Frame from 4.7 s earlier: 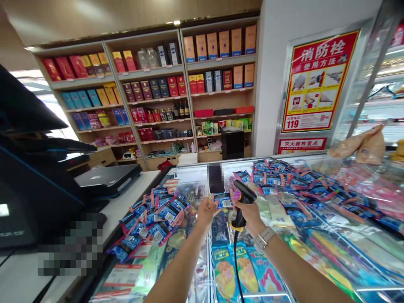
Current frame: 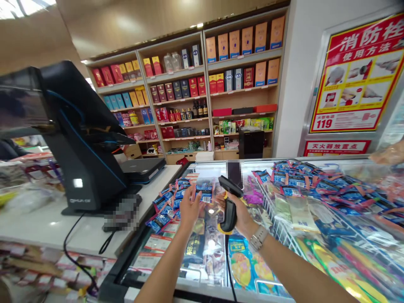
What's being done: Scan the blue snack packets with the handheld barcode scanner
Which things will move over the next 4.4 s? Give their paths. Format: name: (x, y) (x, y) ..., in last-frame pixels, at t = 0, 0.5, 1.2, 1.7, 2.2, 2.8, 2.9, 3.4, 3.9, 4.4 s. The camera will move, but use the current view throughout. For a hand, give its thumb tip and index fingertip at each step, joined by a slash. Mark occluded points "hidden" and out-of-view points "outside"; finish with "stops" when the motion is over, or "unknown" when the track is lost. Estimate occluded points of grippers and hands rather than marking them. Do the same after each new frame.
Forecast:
black and yellow handheld barcode scanner: (230, 198) (195, 201) (316, 191) (308, 192) (265, 194) (258, 206) (259, 205) (250, 203) (185, 214) (268, 190)
blue snack packet with pink ends: hidden hidden hidden (285, 186) (239, 197) (231, 191) (230, 191) (224, 192) (174, 219) hidden
left hand: (200, 193)/(197, 186) (183, 207)/(182, 194) (273, 195)/(270, 188) (286, 185)/(280, 188) (236, 192)/(234, 196) (228, 191)/(229, 196) unknown
right hand: (225, 193)/(223, 196) (191, 196)/(188, 201) (310, 185)/(309, 187) (295, 186)/(302, 190) (254, 195)/(258, 197) (253, 211)/(260, 223) (254, 211)/(260, 221) (242, 199)/(240, 200) (179, 210)/(180, 210) (262, 186)/(261, 187)

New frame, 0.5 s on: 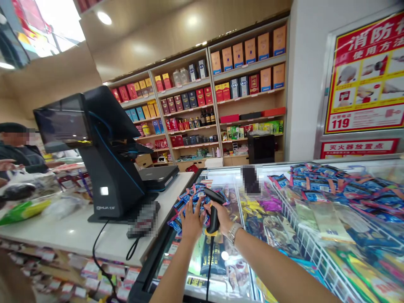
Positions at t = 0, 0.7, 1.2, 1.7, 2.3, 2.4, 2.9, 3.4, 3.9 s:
black and yellow handheld barcode scanner: (215, 205) (347, 193) (337, 195) (288, 198) (282, 210) (283, 209) (274, 207) (207, 218) (291, 193)
blue snack packet with pink ends: hidden hidden (309, 189) (260, 201) (250, 195) (249, 195) (244, 196) (195, 223) hidden
left hand: (202, 211)/(201, 198) (297, 199)/(292, 191) (310, 188)/(303, 191) (256, 196)/(254, 200) (247, 195)/(248, 201) unknown
right hand: (210, 200)/(208, 205) (339, 187)/(337, 189) (321, 188)/(330, 193) (276, 199)/(281, 201) (277, 215)/(287, 228) (278, 215)/(287, 226) (265, 202)/(262, 204) (200, 214)/(201, 213) (284, 189)/(284, 191)

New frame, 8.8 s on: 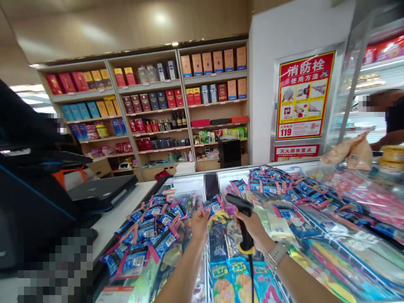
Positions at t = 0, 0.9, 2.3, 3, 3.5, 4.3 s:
black and yellow handheld barcode scanner: (243, 214) (240, 218) hidden (240, 223) (239, 221) (182, 224)
blue snack packet with pink ends: hidden hidden (269, 201) (211, 204) (212, 205) (163, 230)

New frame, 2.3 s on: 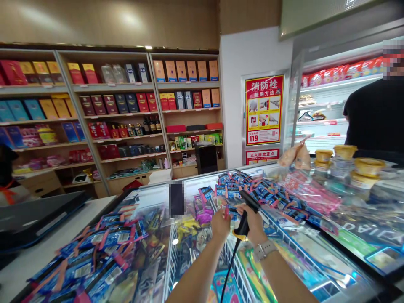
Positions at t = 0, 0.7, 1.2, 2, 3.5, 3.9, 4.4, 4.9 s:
black and yellow handheld barcode scanner: hidden (198, 239) (197, 237) (130, 253) (251, 203) (210, 219) (196, 239) (196, 235)
blue snack packet with pink ends: (232, 209) (172, 220) (173, 222) (106, 265) hidden hidden hidden hidden
blue snack packet with pink ends: hidden hidden hidden hidden (233, 199) (187, 222) (171, 226) (171, 225)
left hand: (231, 215)/(230, 216) (169, 225)/(165, 232) (169, 225)/(167, 232) (93, 263)/(98, 249) (231, 197)/(229, 200) (184, 223)/(181, 229) (167, 226)/(165, 234) (168, 225)/(165, 236)

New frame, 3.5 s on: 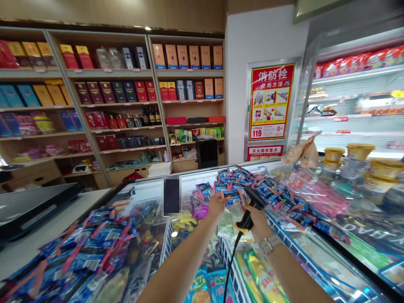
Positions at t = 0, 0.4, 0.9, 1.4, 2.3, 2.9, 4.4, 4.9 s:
black and yellow handheld barcode scanner: (252, 205) (206, 221) (189, 244) (190, 241) (126, 263) (255, 200) (192, 237) (178, 247)
blue snack packet with pink ends: (232, 199) (180, 224) (163, 227) (163, 226) (80, 282) hidden hidden hidden
blue snack packet with pink ends: hidden hidden hidden hidden hidden (223, 188) (169, 223) (158, 235)
left hand: (231, 197)/(228, 199) (177, 226)/(174, 230) (158, 227)/(157, 235) (160, 227)/(156, 238) (72, 279)/(83, 263) (219, 191)/(218, 184) (162, 221)/(167, 223) (150, 228)/(151, 239)
right hand: (241, 202)/(247, 203) (194, 222)/(201, 224) (183, 253)/(189, 265) (178, 247)/(184, 251) (120, 253)/(121, 254) (251, 195)/(250, 196) (187, 249)/(193, 262) (167, 241)/(170, 241)

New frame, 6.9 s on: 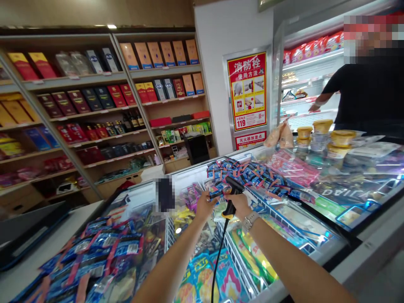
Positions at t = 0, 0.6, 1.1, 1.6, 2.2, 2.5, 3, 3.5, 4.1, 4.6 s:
black and yellow handheld barcode scanner: (234, 192) (180, 228) (182, 231) (142, 250) (196, 212) (239, 194) (222, 200) (203, 208) (195, 220) (168, 225)
blue snack packet with pink ends: (216, 194) (160, 222) (160, 221) hidden hidden hidden hidden hidden hidden hidden
blue snack packet with pink ends: hidden hidden hidden hidden hidden hidden (218, 186) (180, 212) (173, 212) (141, 219)
left hand: (221, 197)/(215, 198) (157, 222)/(156, 231) (160, 220)/(159, 229) (109, 263)/(107, 247) (157, 235)/(163, 226) (213, 197)/(211, 195) (222, 190)/(214, 187) (178, 213)/(180, 215) (171, 212)/(172, 221) (137, 219)/(132, 210)
right hand: (223, 196)/(227, 193) (176, 239)/(182, 246) (178, 242)/(185, 249) (136, 245)/(135, 249) (190, 210)/(190, 211) (232, 188)/(235, 190) unknown

